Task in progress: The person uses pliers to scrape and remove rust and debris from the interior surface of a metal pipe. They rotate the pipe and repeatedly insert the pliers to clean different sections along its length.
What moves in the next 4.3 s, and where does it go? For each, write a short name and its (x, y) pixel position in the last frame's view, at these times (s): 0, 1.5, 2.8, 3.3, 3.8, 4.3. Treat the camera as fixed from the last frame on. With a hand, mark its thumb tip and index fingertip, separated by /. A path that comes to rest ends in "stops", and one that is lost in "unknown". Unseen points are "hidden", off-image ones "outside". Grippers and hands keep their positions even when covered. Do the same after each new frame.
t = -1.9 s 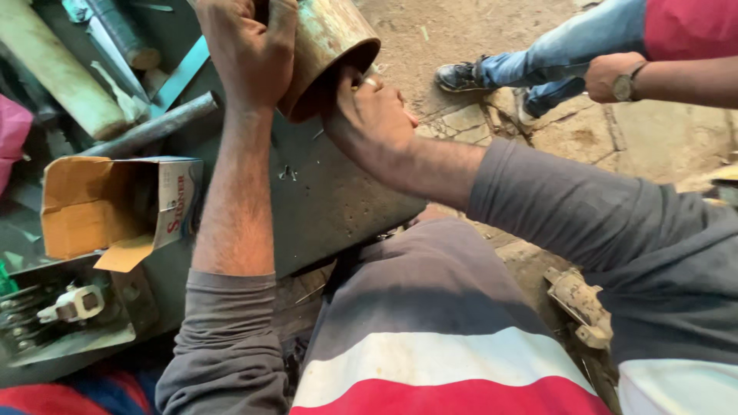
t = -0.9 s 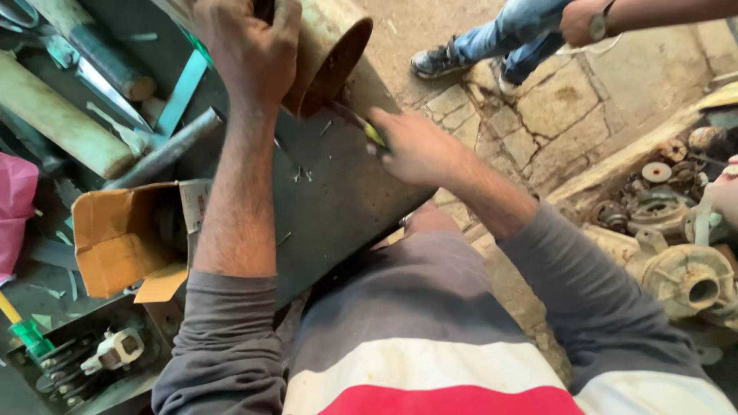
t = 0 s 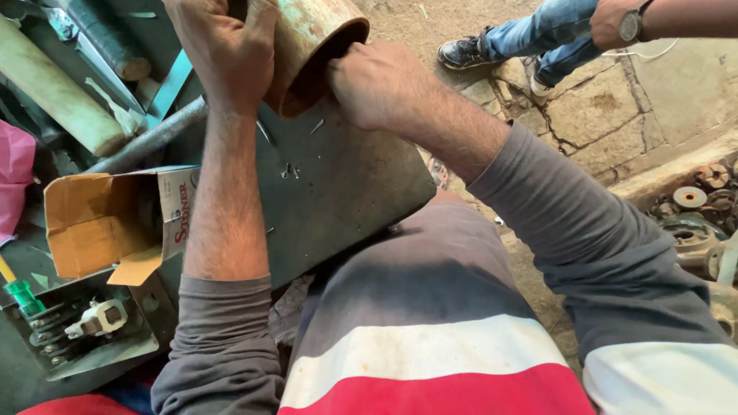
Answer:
pliers with red and yellow handles: hidden (333, 101) (337, 143) (363, 115) (338, 90) hidden
left hand: outside outside/(229, 11) outside/(236, 20) outside/(229, 29) outside/(227, 7) outside
right hand: (348, 91)/(351, 85) (319, 117)/(320, 95) (325, 159)/(319, 123) (356, 133)/(363, 124) (363, 105)/(360, 89) (349, 96)/(351, 96)

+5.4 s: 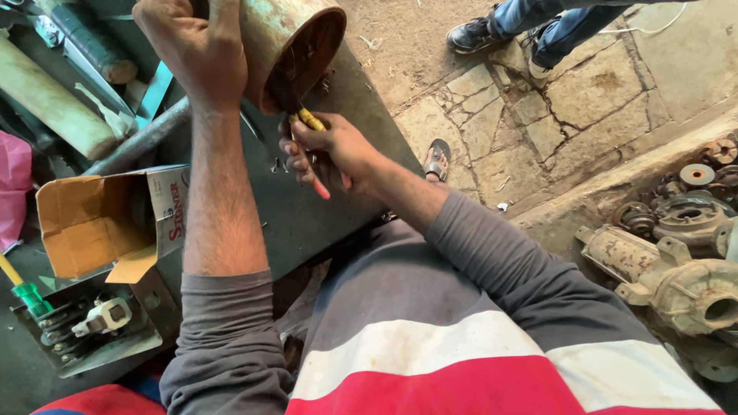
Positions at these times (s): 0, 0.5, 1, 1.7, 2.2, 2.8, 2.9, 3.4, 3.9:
pliers with red and yellow handles: (306, 122) (357, 87) (339, 87) (313, 88) (312, 107) (321, 60) (323, 57) (329, 43) (305, 93)
left hand: outside/(192, 16) outside/(197, 21) outside/(195, 22) outside outside outside outside outside outside
right hand: (294, 123)/(287, 131) (365, 116)/(366, 95) (336, 88)/(336, 82) (328, 102)/(323, 104) (305, 96)/(296, 103) (338, 93)/(330, 71) (336, 88)/(333, 76) (331, 98)/(320, 92) (299, 98)/(294, 91)

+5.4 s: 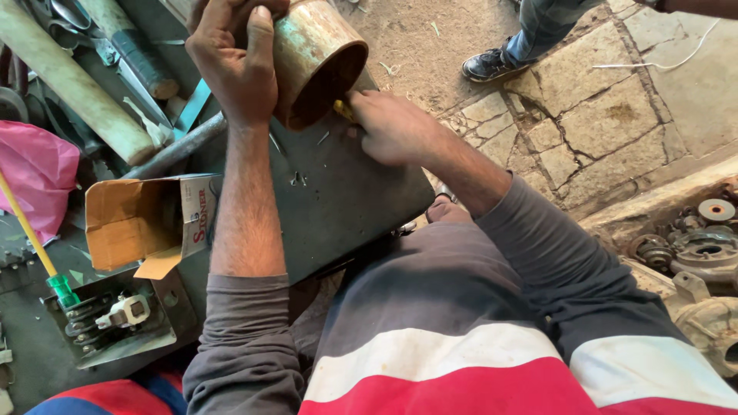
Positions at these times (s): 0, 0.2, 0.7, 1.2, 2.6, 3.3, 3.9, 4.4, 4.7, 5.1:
rusty metal pipe: (302, 35) (302, 33) (304, 34) outside (293, 19) (293, 18) (296, 21) outside outside outside
pliers with red and yellow handles: (343, 108) (336, 105) (343, 122) (351, 138) (339, 127) (352, 127) (339, 122) (335, 128) (369, 159) (398, 163)
right hand: (352, 133)/(356, 108) (352, 127)/(353, 101) (355, 125)/(346, 92) (348, 155)/(348, 152) (339, 132)/(330, 140) (346, 142)/(345, 146) (339, 126)/(332, 133) (323, 132)/(326, 141) (352, 172)/(355, 170) (388, 179)/(377, 175)

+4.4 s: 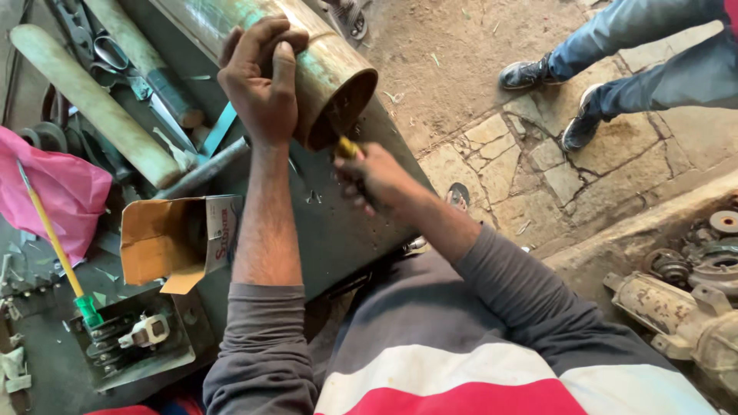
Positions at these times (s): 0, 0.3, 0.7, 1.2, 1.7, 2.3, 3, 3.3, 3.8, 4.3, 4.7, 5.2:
rusty metal pipe: (294, 29) (296, 26) (309, 31) (302, 29) (293, 29) (299, 35) (303, 33) (307, 39) (312, 51) (311, 42) stops
pliers with red and yellow handles: (347, 150) (379, 178) (407, 180) (465, 177) (382, 157) (347, 125) (367, 118) (357, 130) (356, 126) (355, 122) (367, 140) (344, 116)
right hand: (335, 153)/(339, 162) (364, 190)/(366, 188) (399, 196)/(388, 193) (462, 187)/(448, 184) (370, 172)/(371, 160) (347, 135)/(341, 134) (357, 130)/(351, 112) (361, 147)/(358, 124) (380, 130)/(372, 121) (373, 137)/(371, 129) (372, 160)/(353, 126) (371, 123)/(370, 104)

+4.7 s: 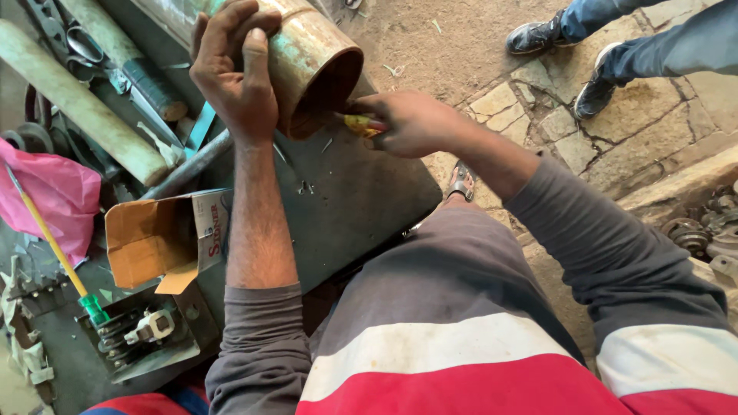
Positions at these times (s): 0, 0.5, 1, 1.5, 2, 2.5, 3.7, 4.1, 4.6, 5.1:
rusty metal pipe: (288, 23) (286, 21) (289, 21) (284, 12) (275, 3) (258, 2) (267, 9) (267, 5) (264, 1) outside
pliers with red and yellow handles: (360, 123) (334, 98) (333, 98) (333, 99) (344, 100) (393, 146) (403, 129) (390, 152) (366, 180) (370, 174)
left hand: (254, 32)/(255, 6) (253, 31)/(256, 5) (251, 33)/(256, 7) (250, 34)/(252, 5) (254, 34)/(256, 10) (255, 37)/(256, 10) (257, 40)/(254, 12) (256, 40)/(254, 11) (258, 36)/(257, 7) (344, 111)/(336, 105)
right hand: (366, 145)/(344, 108) (363, 104)/(361, 83) (360, 111)/(354, 91) (352, 112)/(353, 112) (365, 115)/(354, 114) (404, 147)/(393, 139) (401, 145)/(386, 131) (388, 178)/(377, 163) (370, 210)/(350, 186) (372, 202)/(350, 177)

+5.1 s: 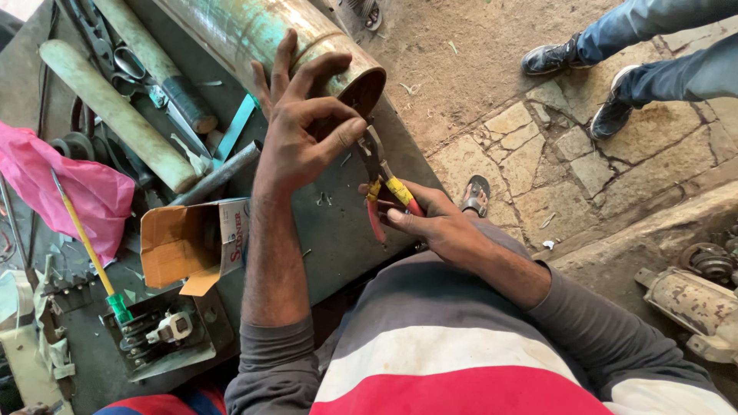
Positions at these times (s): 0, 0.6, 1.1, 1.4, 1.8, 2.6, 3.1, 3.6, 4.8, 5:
rusty metal pipe: (277, 28) (277, 28) (308, 38) (307, 38) (308, 38) (276, 13) stops
pliers with red and yellow handles: (386, 188) (393, 187) (356, 122) (352, 115) (349, 111) (379, 129) (397, 140) (352, 117) (348, 126) (353, 132)
left hand: (364, 128)/(357, 122) (313, 33)/(300, 2) (303, 41)/(317, 27) (302, 43)/(318, 31) (300, 45)/(319, 34) (296, 45)/(317, 32) (295, 44)/(315, 32) (295, 46)/(316, 41) (298, 51)/(316, 43) (298, 51)/(316, 42)
right hand: (387, 215)/(366, 190) (391, 207)/(380, 199) (383, 136)/(382, 126) (375, 128)/(377, 123) (376, 126)/(379, 123) (359, 137)/(359, 126) (401, 159)/(401, 146) (374, 131)/(370, 113) (358, 127)/(360, 125) (379, 147)/(373, 134)

